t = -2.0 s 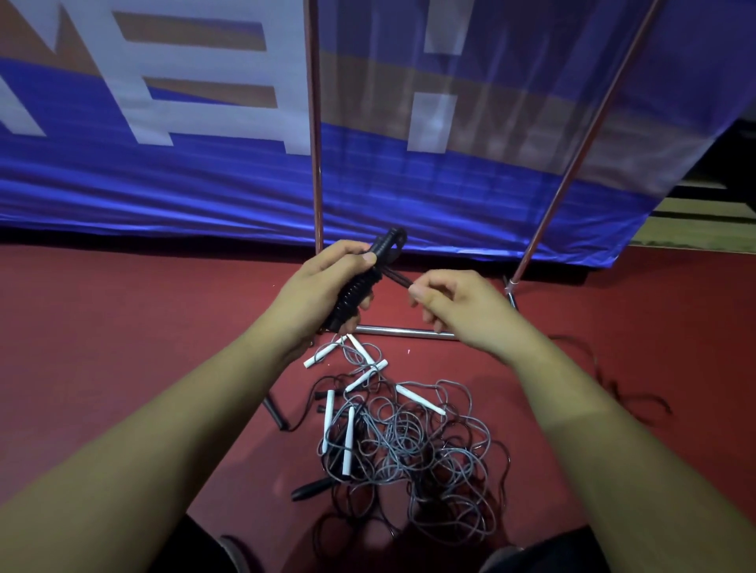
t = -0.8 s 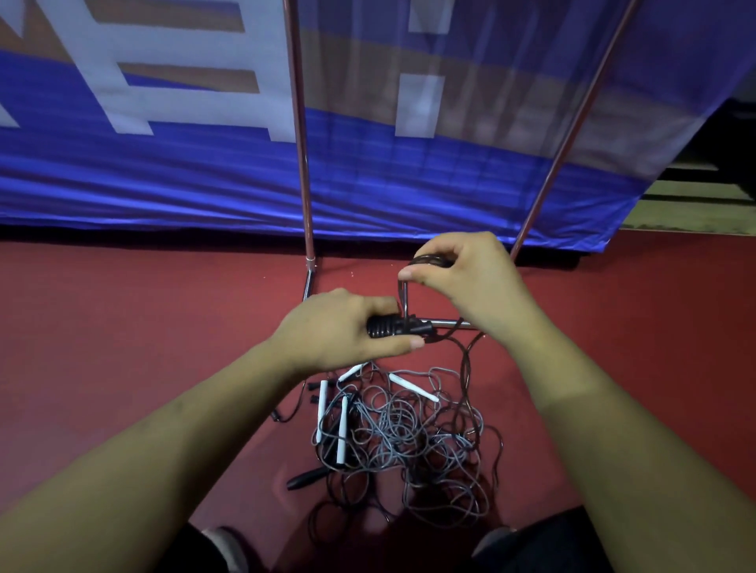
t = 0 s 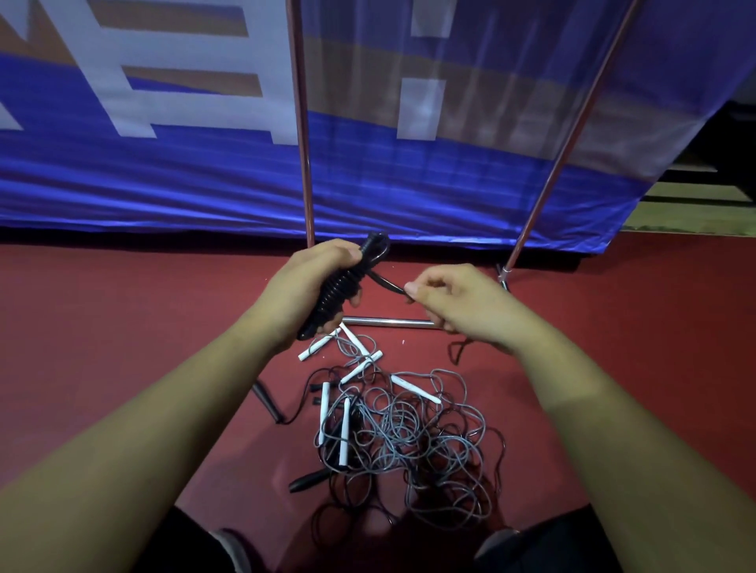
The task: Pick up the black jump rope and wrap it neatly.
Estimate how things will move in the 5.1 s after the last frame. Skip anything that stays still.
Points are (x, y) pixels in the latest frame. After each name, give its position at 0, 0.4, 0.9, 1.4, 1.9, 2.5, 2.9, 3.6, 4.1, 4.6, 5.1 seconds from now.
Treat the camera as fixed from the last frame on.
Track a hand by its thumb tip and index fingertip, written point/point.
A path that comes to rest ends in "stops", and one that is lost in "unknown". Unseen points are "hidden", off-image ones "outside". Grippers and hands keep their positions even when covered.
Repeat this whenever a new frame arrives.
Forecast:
black jump rope: (343, 287) (321, 267) (382, 317) (387, 296) (316, 269) (333, 259) (379, 320) (335, 283) (335, 256) (387, 328) (352, 309)
left hand: (353, 252)/(365, 265) (331, 248)/(333, 254) (399, 332)/(393, 305) (399, 295)/(402, 269) (324, 216)/(338, 235) (355, 270)/(334, 247) (407, 339)/(381, 311) (340, 225)/(368, 251) (349, 276)/(347, 258) (419, 353)/(396, 339) (382, 265)/(382, 278)
right hand: (404, 286)/(408, 305) (395, 294)/(396, 304) (402, 284)/(403, 291) (400, 285)/(405, 305) (391, 292)/(390, 301) (385, 298)/(375, 309) (394, 284)/(391, 296) (390, 285)/(379, 287) (386, 289)/(395, 316) (386, 306)/(395, 317) (403, 280)/(411, 288)

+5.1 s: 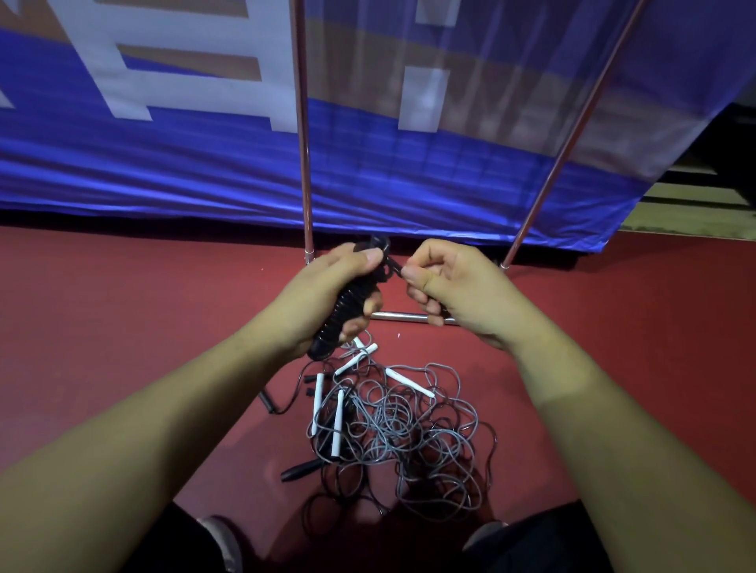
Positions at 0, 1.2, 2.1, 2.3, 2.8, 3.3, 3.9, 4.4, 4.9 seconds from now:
black jump rope: (348, 300) (339, 304) (345, 290) (342, 290) (353, 289) (363, 290) (374, 289) (385, 310) (360, 301)
left hand: (380, 256)/(379, 269) (358, 239)/(370, 261) (358, 223)/(370, 242) (354, 225)/(371, 245) (360, 231)/(385, 239) (385, 248)/(383, 246) (395, 247)/(389, 243) (403, 269)/(394, 288) (367, 240)/(382, 261)
right hand: (401, 272)/(408, 280) (418, 239)/(406, 240) (401, 258)/(407, 245) (414, 243)/(404, 234) (415, 250)/(396, 242) (403, 251)/(403, 245) (403, 240)/(400, 258) (410, 280)/(413, 287) (418, 282)/(410, 267)

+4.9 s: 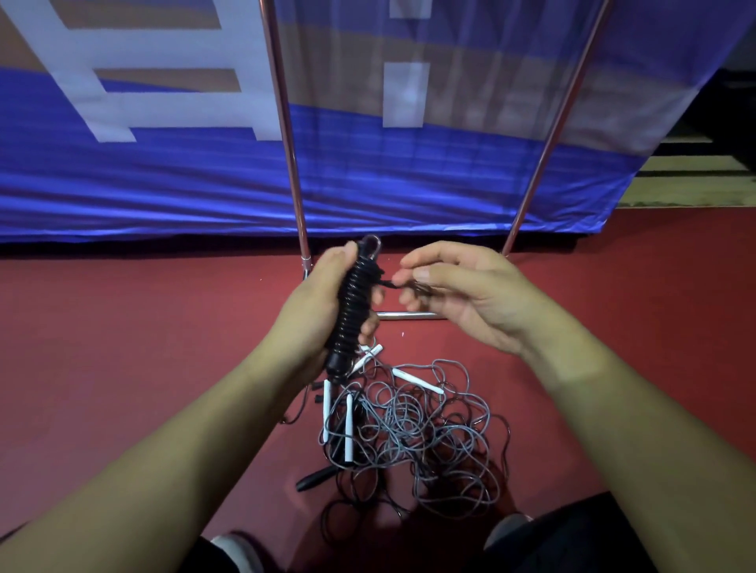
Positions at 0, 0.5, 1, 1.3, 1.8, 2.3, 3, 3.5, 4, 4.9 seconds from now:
black jump rope: (354, 307) (352, 312) (358, 278) (366, 274) (386, 273) (385, 288) (368, 295) (363, 257) (235, 13) hidden
left hand: (356, 244)/(373, 264) (355, 238)/(374, 265) (377, 258)/(379, 253) (390, 271)/(390, 249) (403, 271)/(398, 247) (410, 307)/(391, 277) (394, 317)/(380, 282) (392, 269)/(374, 256) (362, 152)/(338, 129) outside
right hand: (411, 282)/(402, 267) (418, 254)/(410, 256) (395, 261)/(391, 260) (400, 263)/(396, 269) (404, 258)/(400, 261) (410, 278)/(412, 275) (400, 282)/(394, 287) (420, 226)/(410, 234) (369, 116)/(368, 117) outside

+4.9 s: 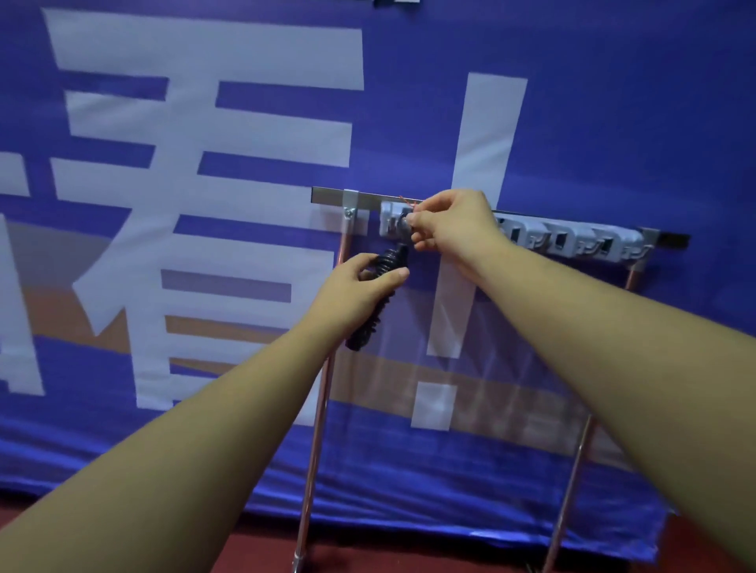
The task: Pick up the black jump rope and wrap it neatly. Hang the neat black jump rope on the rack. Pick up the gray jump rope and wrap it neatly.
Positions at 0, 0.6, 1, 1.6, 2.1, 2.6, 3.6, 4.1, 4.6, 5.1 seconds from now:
black jump rope: (378, 293) (373, 286) (379, 306) (407, 450) stops
left hand: (407, 269)/(395, 266) (390, 248)/(384, 261) (384, 270)/(376, 276) (371, 570)/(356, 558) outside outside outside outside outside outside
right hand: (409, 221)/(414, 220) (402, 216)/(401, 218) (404, 242)/(400, 247) outside/(426, 559) outside outside outside outside outside outside

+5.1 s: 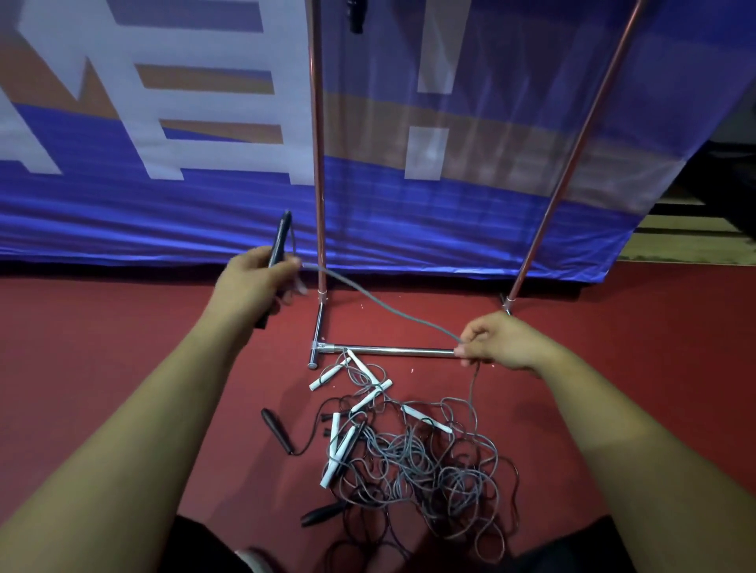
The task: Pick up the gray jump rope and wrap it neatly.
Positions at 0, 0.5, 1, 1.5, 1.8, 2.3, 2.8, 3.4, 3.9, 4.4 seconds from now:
gray jump rope with black handles: (275, 267) (376, 300) (390, 302) (313, 277) (380, 306) (296, 270) (372, 302) (313, 283) (361, 295) (339, 282)
left hand: (296, 264)/(294, 266) (396, 304)/(389, 315) (410, 315)/(405, 322) (323, 290)/(335, 279) (400, 317)/(399, 316) (313, 269)/(311, 271) (387, 311)/(391, 311) (328, 284)/(332, 286) (389, 293)/(373, 311) (357, 286)/(357, 292)
right hand: (455, 357)/(464, 359) (417, 309)/(422, 311) (419, 326)/(426, 330) (460, 316)/(464, 323) (413, 314)/(413, 320) (468, 376)/(476, 382) (398, 329)/(400, 335) (441, 330)/(448, 342) (429, 355)/(438, 367) (419, 328)/(412, 332)

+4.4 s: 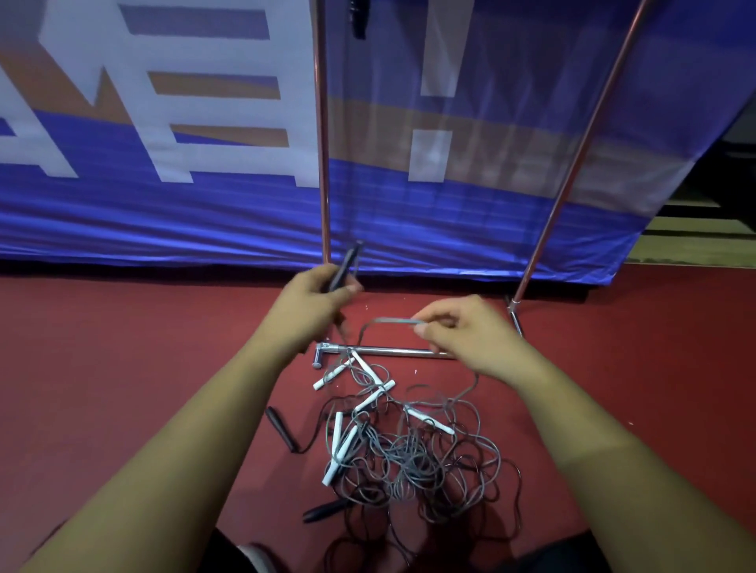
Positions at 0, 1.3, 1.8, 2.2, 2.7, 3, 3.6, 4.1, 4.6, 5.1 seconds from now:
gray jump rope with black handles: (337, 281) (302, 274) (336, 275) (360, 299) (312, 276) (370, 308) (379, 308) (314, 273) (382, 309) (399, 354)
left hand: (354, 285)/(355, 291) (321, 275)/(323, 281) (362, 269)/(351, 276) (383, 303)/(385, 307) (330, 285)/(334, 272) (399, 313)/(383, 327) (399, 316)/(400, 321) (327, 272)/(329, 276) (400, 316)/(389, 321) (422, 338)/(432, 343)
right hand: (415, 327)/(408, 331) (443, 339)/(446, 350) (433, 352)/(440, 363) (401, 321)/(397, 331) (434, 332)/(427, 339) (409, 319)/(404, 327) (404, 336)/(403, 352) (448, 363)/(446, 372) (416, 355)/(411, 349) (438, 300)/(428, 314)

